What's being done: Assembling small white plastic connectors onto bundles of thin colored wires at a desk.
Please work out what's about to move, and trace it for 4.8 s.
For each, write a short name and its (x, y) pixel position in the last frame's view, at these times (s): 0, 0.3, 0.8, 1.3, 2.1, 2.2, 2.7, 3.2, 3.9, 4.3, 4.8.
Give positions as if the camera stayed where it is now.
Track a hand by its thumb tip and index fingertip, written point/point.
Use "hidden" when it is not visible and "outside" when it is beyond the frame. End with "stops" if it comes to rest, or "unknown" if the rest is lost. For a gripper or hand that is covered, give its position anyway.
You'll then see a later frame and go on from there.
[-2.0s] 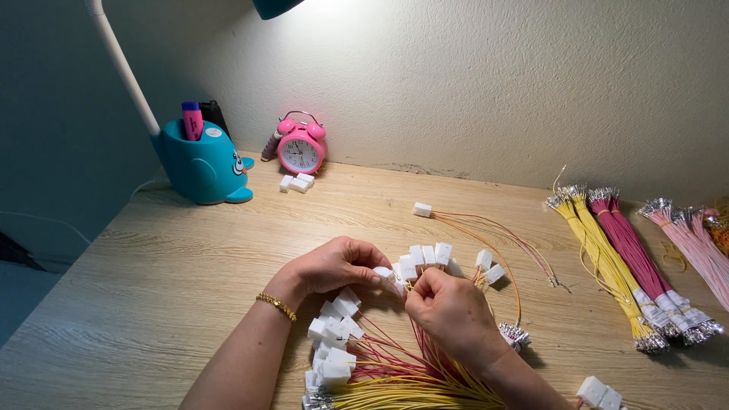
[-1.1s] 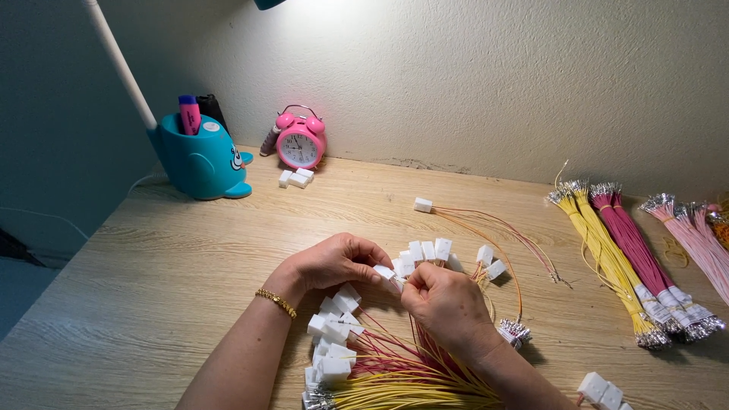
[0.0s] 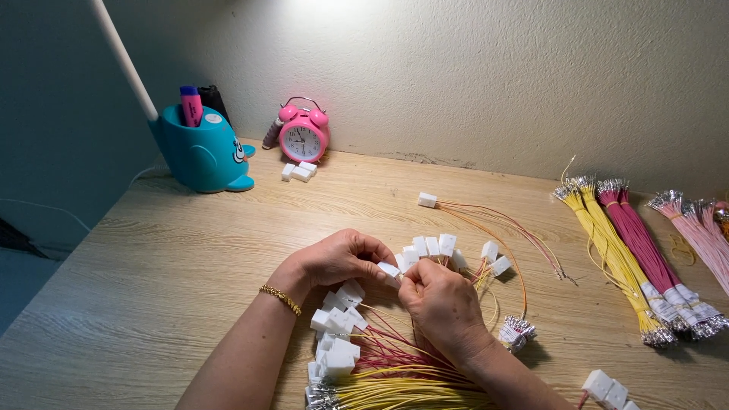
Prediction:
white plastic connector: (388, 270) (388, 271) (388, 270) (387, 272) (391, 269) (393, 268) (395, 264) (448, 246) stops
white plastic connector: (351, 292) (351, 292) (351, 292) (351, 292) (351, 292) (351, 292) (351, 292) (363, 272) (391, 262) (400, 259) (398, 257)
thin yellow wire: hidden hidden hidden (379, 306) (376, 310) (374, 309) (378, 292) (416, 253) (423, 259) (424, 265) (423, 269)
left hand: (388, 277)/(392, 273) (388, 277)/(393, 274) (387, 276)/(394, 273) (387, 280)/(391, 276) (387, 273)/(399, 265) (388, 274)/(399, 265) (387, 272)/(393, 257) (366, 280)/(370, 272) (395, 273)/(399, 261) (401, 262)/(405, 261) (397, 261)/(399, 252)
right hand: (407, 280)/(411, 290) (406, 283)/(410, 290) (406, 283)/(409, 291) (402, 282)/(407, 289) (376, 313)/(379, 304) (374, 315)/(377, 316) (384, 295)/(387, 311) (422, 261)/(423, 270) (431, 263)/(428, 275) (429, 270)/(442, 289) (433, 277)/(441, 288)

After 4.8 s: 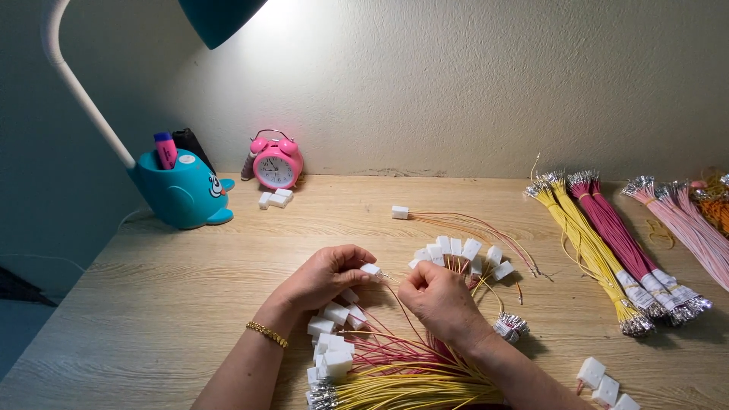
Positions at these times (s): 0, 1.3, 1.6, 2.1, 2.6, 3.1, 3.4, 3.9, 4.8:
left hand: (371, 275)/(374, 265) (372, 275)/(377, 272) (375, 278)/(378, 277) (374, 277)/(379, 279) (372, 279)/(379, 271) (372, 282)/(377, 278) stops

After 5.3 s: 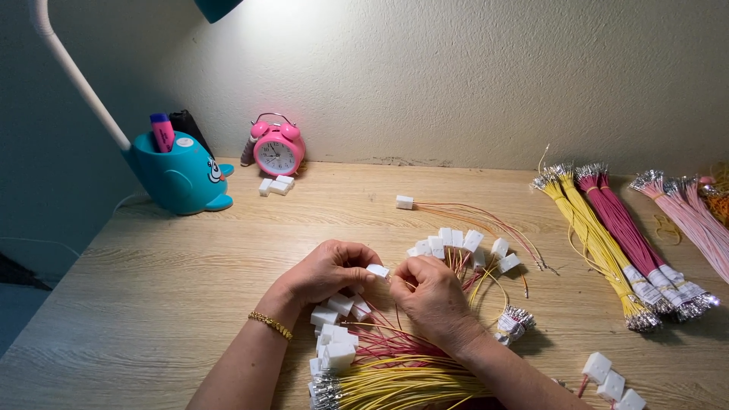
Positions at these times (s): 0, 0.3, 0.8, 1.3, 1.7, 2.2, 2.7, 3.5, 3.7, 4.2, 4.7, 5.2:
white plastic connector: (378, 271) (380, 275) (391, 265) (391, 265) (391, 265) hidden hidden hidden hidden hidden hidden hidden
white plastic connector: hidden hidden (355, 286) (358, 280) (375, 264) (374, 265) (376, 267) (375, 266) (376, 266) (376, 269) stops
thin yellow wire: hidden hidden (369, 326) (369, 326) (369, 326) (364, 324) (369, 325) (401, 271) (401, 273) (396, 274) stops
left hand: (377, 278)/(379, 275) (377, 282)/(379, 278) (376, 266)/(384, 242) (368, 252)/(382, 253) (371, 268)/(383, 254) (372, 271)/(380, 263) (376, 274)/(381, 265) (375, 274)/(381, 263) (375, 273)/(382, 263) (376, 277)/(381, 266) (376, 280)/(383, 270) (377, 279)/(382, 272)
right hand: (397, 279)/(400, 289) (396, 278)/(399, 290) (374, 302)/(372, 300) (379, 296)/(390, 310) (393, 282)/(402, 299) (363, 328)/(368, 323) (367, 329)/(378, 329) (408, 274)/(417, 284) (408, 276)/(415, 285) (403, 277)/(409, 285) (401, 276)/(404, 287) (399, 275)/(403, 281)

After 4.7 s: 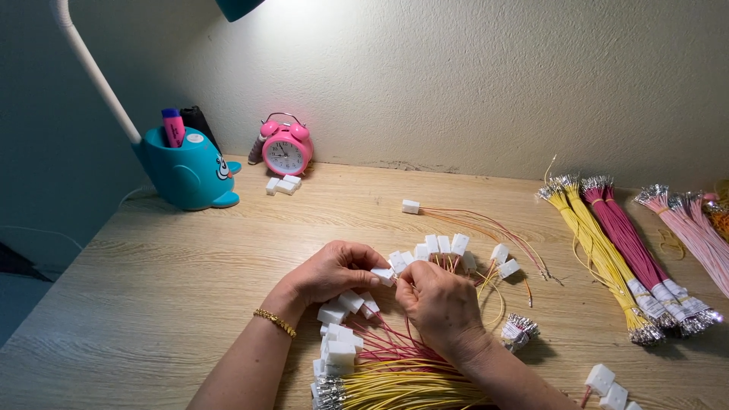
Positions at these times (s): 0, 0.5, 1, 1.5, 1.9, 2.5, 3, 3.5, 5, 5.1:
white plastic connector: (368, 305) (368, 305) (368, 305) (368, 305) (368, 305) (368, 305) (368, 305) (368, 305) (379, 292) (381, 291)
left hand: (381, 283)/(387, 273) (381, 282)/(387, 275) (380, 284)/(386, 275) (381, 284)/(386, 278) (380, 285)/(386, 278) (379, 286)/(386, 278) (383, 287)/(387, 279) (384, 279)/(373, 268) (381, 278)/(384, 283) (378, 282)/(389, 280)
right hand: (406, 280)/(409, 291) (404, 279)/(408, 285) (405, 285)/(405, 290) (402, 282)/(403, 288) (403, 285)/(404, 291) (407, 288)/(404, 291) (396, 283)/(402, 289) (383, 310)/(390, 318) (394, 304)/(397, 315) (395, 302)/(399, 315)

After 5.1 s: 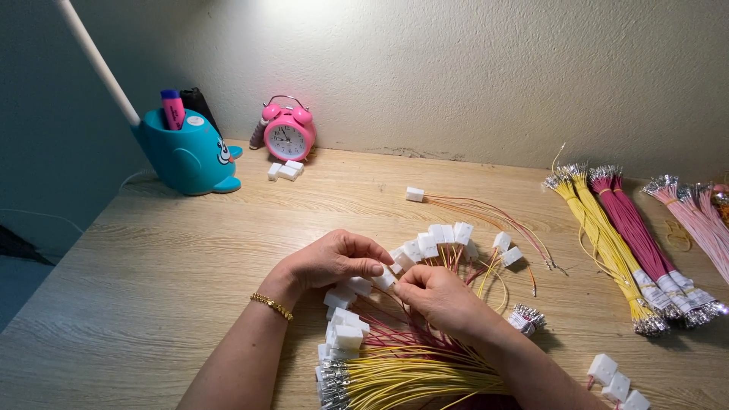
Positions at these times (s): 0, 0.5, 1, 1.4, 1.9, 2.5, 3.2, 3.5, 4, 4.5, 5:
thin yellow wire: hidden hidden hidden (379, 356) (374, 349) (403, 276) (412, 281) (409, 281) (405, 279) (400, 276) hidden
right hand: (398, 289)/(402, 301) (399, 287)/(406, 297) (384, 322)/(391, 325) (380, 349)/(388, 348) (377, 350)/(375, 351) (404, 277)/(411, 293) (423, 291)/(424, 307) (420, 290)/(422, 309) (412, 283)/(418, 301) (406, 277)/(413, 294) (404, 281)/(407, 295)

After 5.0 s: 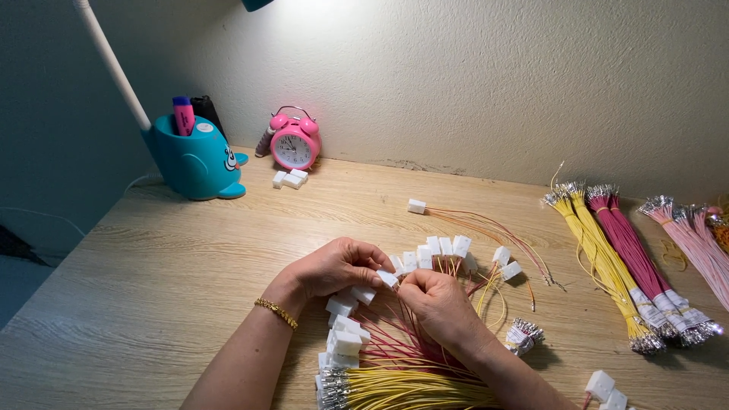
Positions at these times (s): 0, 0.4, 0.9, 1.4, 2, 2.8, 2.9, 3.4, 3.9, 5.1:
white plastic connector: (387, 279) (387, 279) (387, 280) (387, 280) (389, 278) (399, 266) (399, 266) (399, 266) hidden hidden
white plastic connector: (363, 293) (363, 293) (363, 293) (363, 293) (363, 293) (373, 281) (381, 273) (383, 271) (382, 274) (386, 277)
left hand: (382, 282)/(390, 275) (381, 284)/(391, 275) (382, 283)/(392, 276) (384, 285)/(392, 278) (383, 284)/(392, 276) (377, 256)/(381, 259) (377, 255)/(385, 262) (379, 250)/(388, 268) (375, 280)/(386, 271) (379, 279)/(394, 275)
right hand: (405, 291)/(408, 305) (404, 291)/(408, 305) (403, 290)/(408, 303) (401, 288)/(408, 304) (401, 286)/(406, 301) (387, 293)/(400, 309) (400, 291)/(404, 304) (403, 289)/(408, 301) (399, 285)/(401, 305) (373, 362)/(373, 361)

